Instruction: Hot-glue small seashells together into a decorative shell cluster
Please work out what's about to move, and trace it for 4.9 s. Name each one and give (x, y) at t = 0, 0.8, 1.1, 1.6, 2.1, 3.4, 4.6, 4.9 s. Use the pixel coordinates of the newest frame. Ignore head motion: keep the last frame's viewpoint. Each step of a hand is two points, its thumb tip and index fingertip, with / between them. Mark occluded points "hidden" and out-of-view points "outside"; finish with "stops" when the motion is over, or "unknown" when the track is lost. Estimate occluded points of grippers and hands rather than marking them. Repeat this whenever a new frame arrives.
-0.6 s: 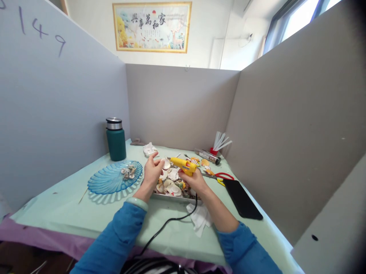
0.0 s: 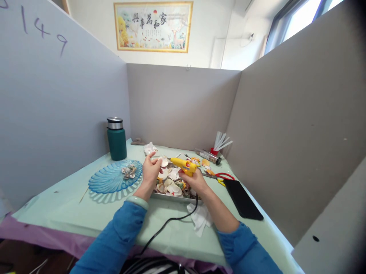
yellow hot glue gun: (184, 165) (184, 165) (184, 165) (183, 166) (183, 165) (183, 165) (184, 165) (190, 161)
white seashell on a thin stick: (164, 162) (165, 163) (166, 164) (165, 163) (164, 163) (166, 164) (165, 163) (170, 167)
left hand: (162, 160)/(156, 153) (165, 160)/(159, 153) (166, 160)/(159, 153) (164, 159)/(158, 153) (163, 159)/(158, 153) (166, 160)/(161, 153) (166, 161)/(159, 154) (172, 163)/(165, 154)
right hand: (180, 174)/(179, 174) (179, 175)/(179, 175) (179, 174)/(179, 175) (179, 175)/(179, 175) (179, 174)/(179, 175) (180, 174)/(179, 173) (180, 173)/(179, 174) (182, 168)/(183, 167)

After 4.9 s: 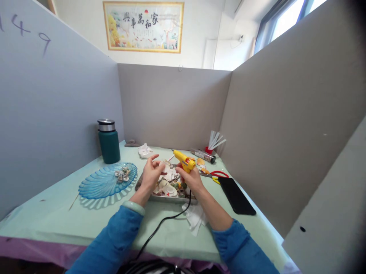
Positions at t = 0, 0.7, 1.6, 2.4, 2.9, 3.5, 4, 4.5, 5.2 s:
yellow hot glue gun: (185, 161) (186, 160) (186, 160) (186, 160) (189, 158) (189, 158) (191, 158) (187, 159) (179, 165)
white seashell on a thin stick: (165, 167) (169, 170) (169, 171) (170, 171) (172, 172) (174, 173) (175, 174) (172, 171) (163, 162)
left hand: (166, 164)/(159, 155) (169, 162)/(167, 159) (167, 162)/(167, 159) (168, 163)/(167, 160) (171, 166)/(169, 161) (171, 166)/(167, 159) (173, 169)/(172, 160) (170, 167)/(165, 160) (162, 160)/(156, 155)

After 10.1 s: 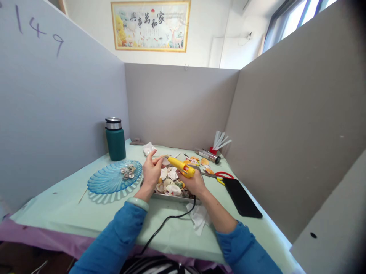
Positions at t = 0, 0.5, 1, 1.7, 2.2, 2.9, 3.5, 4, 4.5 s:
yellow hot glue gun: (181, 166) (181, 167) (183, 165) (182, 166) (181, 166) (182, 166) (190, 160) (191, 159) (193, 159)
white seashell on a thin stick: (165, 161) (166, 162) (166, 161) (166, 162) (166, 162) (166, 161) (172, 164) (177, 169) (179, 170)
left hand: (164, 158)/(157, 150) (164, 159)/(158, 150) (162, 159)/(156, 150) (164, 160)/(158, 150) (164, 159)/(158, 150) (163, 159)/(156, 149) (168, 160)/(163, 151) (174, 166)/(170, 155) (175, 167)/(173, 154)
right hand: (180, 174)/(177, 172) (180, 174)/(177, 172) (182, 173)/(178, 170) (181, 174)/(178, 172) (180, 174)/(177, 172) (182, 173)/(178, 171) (183, 167)/(183, 166) (184, 165)/(184, 166) (185, 165)/(185, 168)

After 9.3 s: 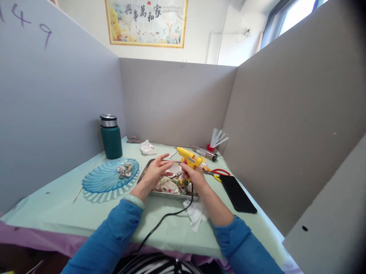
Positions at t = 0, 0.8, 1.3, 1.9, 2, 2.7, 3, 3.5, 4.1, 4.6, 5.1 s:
yellow hot glue gun: (189, 157) (188, 158) (189, 158) (187, 157) (187, 157) (187, 157) (188, 157) (190, 157) (179, 168) (180, 171) (180, 171)
white seashell on a thin stick: (176, 167) (174, 168) (172, 169) (173, 168) (173, 168) (172, 169) (173, 170) (166, 164) (169, 166) (174, 171) (174, 172)
left hand: (173, 164)/(170, 155) (172, 164)/(168, 153) (170, 162)/(167, 155) (172, 162)/(166, 153) (173, 162)/(166, 152) (172, 163)/(165, 152) (174, 165)/(168, 153) (167, 159)/(158, 151) (168, 160)/(161, 152) (175, 165)/(171, 153) (174, 165)/(171, 154)
right hand: (182, 164)/(183, 167) (181, 164)/(181, 167) (182, 163)/(181, 165) (178, 167)/(180, 164) (179, 166)/(180, 164) (178, 166)/(180, 164) (180, 165)/(181, 163) (182, 162)/(182, 163) (181, 171)/(184, 167) (179, 167)/(177, 166) (179, 168)/(175, 166)

